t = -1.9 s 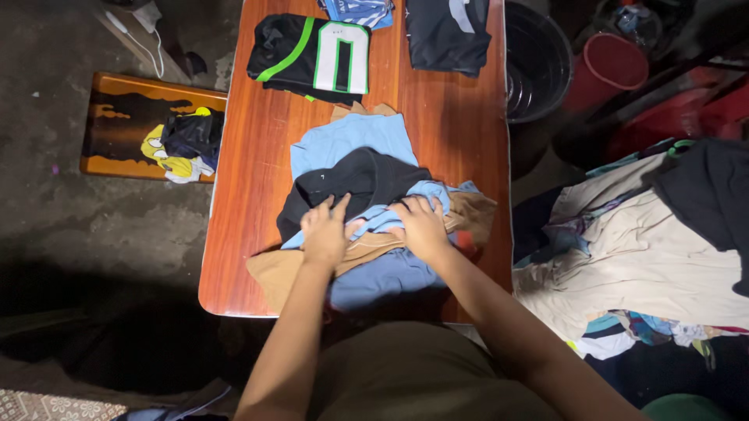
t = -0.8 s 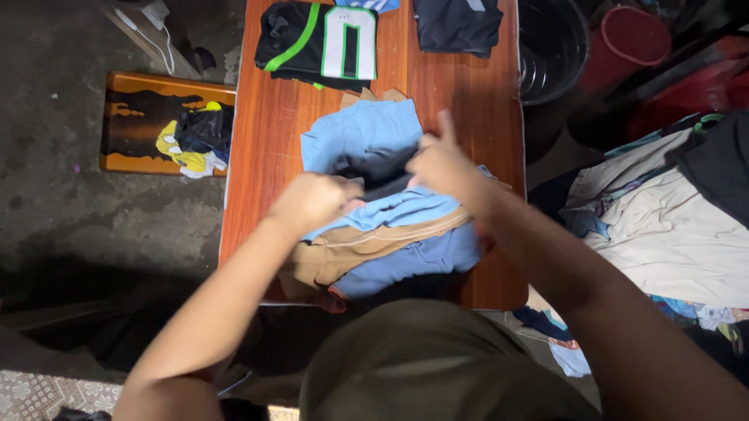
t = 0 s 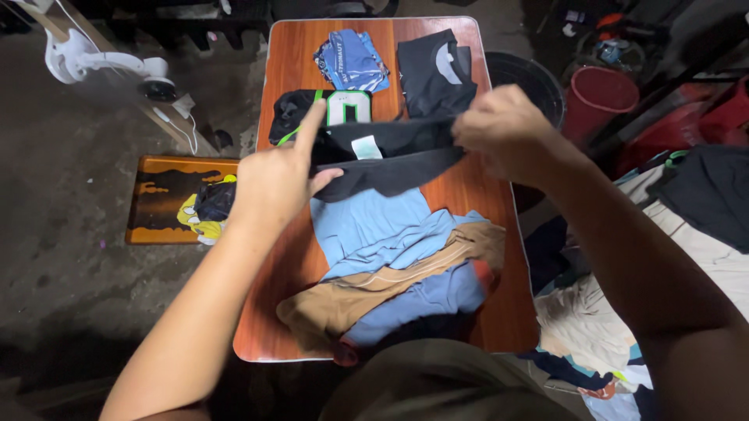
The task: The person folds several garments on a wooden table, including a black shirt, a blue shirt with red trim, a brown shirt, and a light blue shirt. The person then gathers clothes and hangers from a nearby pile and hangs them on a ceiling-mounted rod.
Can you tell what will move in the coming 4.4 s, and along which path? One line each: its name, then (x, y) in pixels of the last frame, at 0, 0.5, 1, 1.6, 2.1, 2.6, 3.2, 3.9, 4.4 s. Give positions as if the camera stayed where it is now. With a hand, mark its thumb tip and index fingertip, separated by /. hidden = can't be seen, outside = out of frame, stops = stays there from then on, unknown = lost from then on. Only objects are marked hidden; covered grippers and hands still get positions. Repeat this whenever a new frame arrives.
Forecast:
small black shorts: (389, 161) (394, 194) (401, 183) (378, 187) (406, 151) (411, 181) (418, 193) (392, 97) (347, 42)
left hand: (339, 180)/(314, 104) (338, 186)/(308, 170) (346, 225)/(393, 205) (367, 148)/(379, 124) (380, 158)/(387, 149) (464, 226)/(478, 196) (387, 193)/(402, 170) (388, 116)/(376, 110) (342, 73)/(322, 61)
right hand: (479, 153)/(464, 148) (458, 177)/(473, 155) (441, 115)/(435, 85) (380, 187)/(388, 176) (402, 193)/(400, 177) (462, 209)/(479, 185) (447, 186)/(418, 184) (410, 108)/(406, 106) (365, 78)/(358, 58)

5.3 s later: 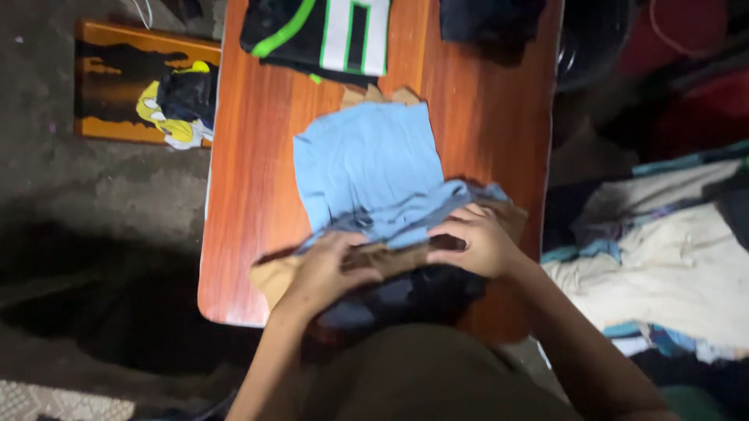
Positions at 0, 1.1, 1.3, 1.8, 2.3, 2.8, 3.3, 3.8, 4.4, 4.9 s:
blue shorts with red stripes: (398, 298) (463, 205) (443, 175) (434, 153) (423, 153) (411, 272) (406, 352) (375, 348) (358, 347) (361, 336)
brown T-shirt: (392, 257) (435, 67) (433, 82) (403, 103) stops
light blue shirt: (372, 175) (454, 39) (451, 62) (429, 58) stops
left hand: (374, 278)/(353, 227) (383, 106)/(382, 66) (399, 107)/(375, 50) (402, 170)/(395, 163) (393, 207)/(394, 169) (357, 170)/(353, 156) (360, 288)/(378, 254) (357, 272)/(359, 248) (321, 251)/(349, 237) (327, 232)/(333, 223)
right hand: (436, 260)/(432, 226) (527, 144)/(542, 71) (483, 153)/(522, 80) (431, 196)/(448, 152) (423, 184)/(419, 175) (437, 191)/(427, 190) (438, 226)/(412, 206) (398, 243)/(380, 218) (380, 239)/(376, 229) (384, 270)/(366, 243)

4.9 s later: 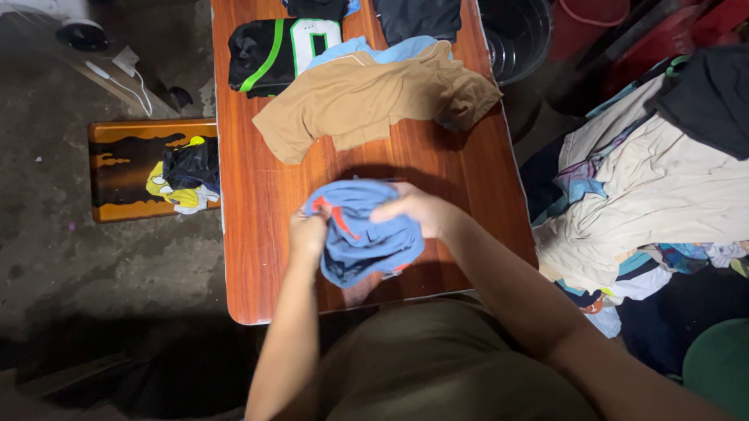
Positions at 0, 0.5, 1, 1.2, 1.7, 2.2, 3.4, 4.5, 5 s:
blue shorts with red stripes: (365, 232) (371, 225) (366, 228) (376, 227) (345, 198) (392, 174) (429, 169) (419, 187) (450, 187)
left hand: (327, 204)/(331, 200) (355, 220)/(350, 207) (329, 197)/(348, 187) (364, 236)/(367, 219) (366, 216)/(364, 187) (295, 215)/(285, 207) (410, 188)/(410, 202) (468, 203)/(461, 197) (456, 231)/(471, 191)
right hand: (380, 211)/(360, 198) (380, 206)/(366, 197) (380, 213)/(370, 205) (398, 208)/(385, 201) (380, 203)/(375, 180) (515, 120)/(502, 126) (442, 187)/(439, 181) (402, 189)/(395, 185) (392, 159)/(384, 158)

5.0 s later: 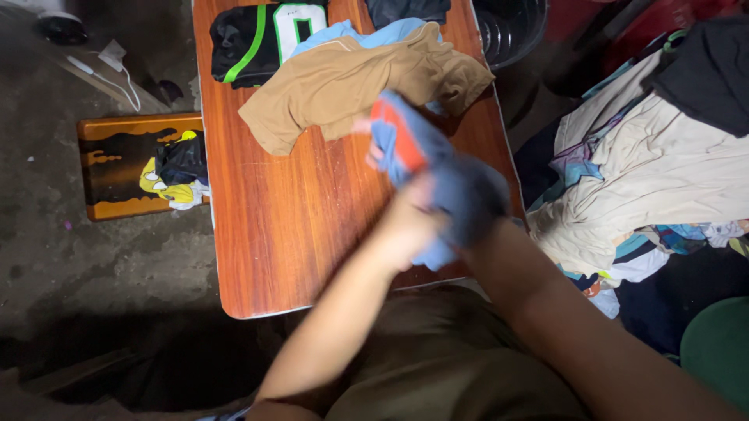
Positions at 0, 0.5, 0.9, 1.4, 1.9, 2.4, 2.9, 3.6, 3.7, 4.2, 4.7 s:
blue shorts with red stripes: (439, 175) (383, 138) (397, 131) (383, 154) (367, 173) (372, 168) (372, 191) (385, 222) (386, 224) (382, 218) (372, 184)
left hand: (444, 220)/(458, 179) (278, 174)/(273, 125) (222, 118)/(211, 111) (246, 131)/(253, 112) (327, 217)/(305, 219) (295, 201)/(302, 205) (309, 253)/(281, 237) (307, 218)/(286, 215) (310, 209)/(290, 207) (289, 196)/(286, 202) (275, 143)/(254, 137)
right hand: (380, 148)/(372, 148) (529, 80)/(533, 70) (613, 51)/(630, 84) (576, 47)/(588, 48) (425, 239)/(441, 223) (467, 189)/(473, 181) (461, 225)/(475, 188) (471, 173)/(483, 160) (455, 158)/(470, 141) (453, 139)/(451, 132) (469, 85)/(482, 71)

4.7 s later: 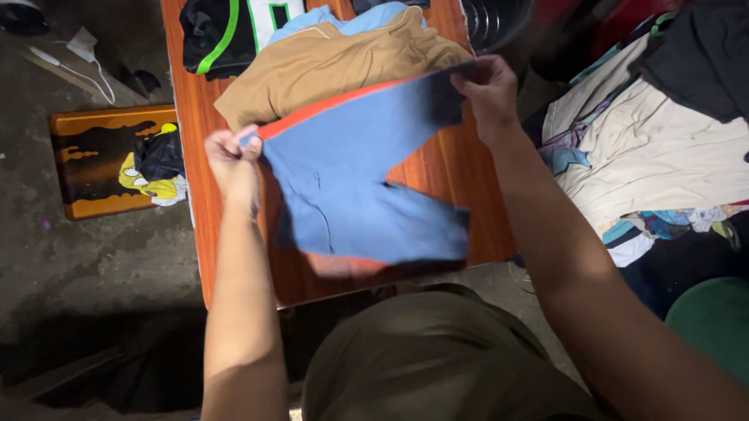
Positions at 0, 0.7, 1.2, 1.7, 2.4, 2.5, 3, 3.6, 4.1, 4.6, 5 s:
blue shorts with red stripes: (357, 181) (365, 201) (369, 199) (373, 196) (360, 204) (366, 199) outside outside outside stops
brown T-shirt: (337, 64) (337, 64) (337, 64) (337, 64) (337, 64) (337, 64) (337, 64) (337, 64) (347, 76) (361, 101) (347, 3)
left hand: (255, 139)/(232, 134) (273, 208)/(257, 201) (300, 199)/(278, 193) (321, 217)/(295, 211) (348, 213)/(331, 199) (350, 207)/(334, 191) (287, 16)/(296, 16) outside (318, 87)/(304, 71) (302, 125)/(291, 119) outside
right hand: (455, 77)/(468, 62) (455, 233)/(459, 228) (439, 210)/(448, 207) (428, 172)/(436, 147) (379, 188)/(389, 170) (380, 196)/(377, 186) outside outside (385, 99)/(385, 57) (446, 102)/(449, 88) outside

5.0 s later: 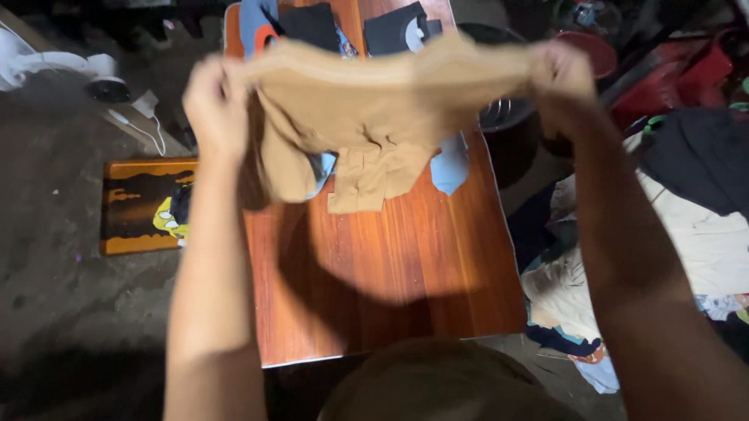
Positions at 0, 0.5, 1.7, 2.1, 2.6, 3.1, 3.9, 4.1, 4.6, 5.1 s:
brown T-shirt: (374, 111) hidden (341, 264) (359, 287) (350, 292) (362, 286) (376, 274) (372, 275) (340, 220) (331, 125)

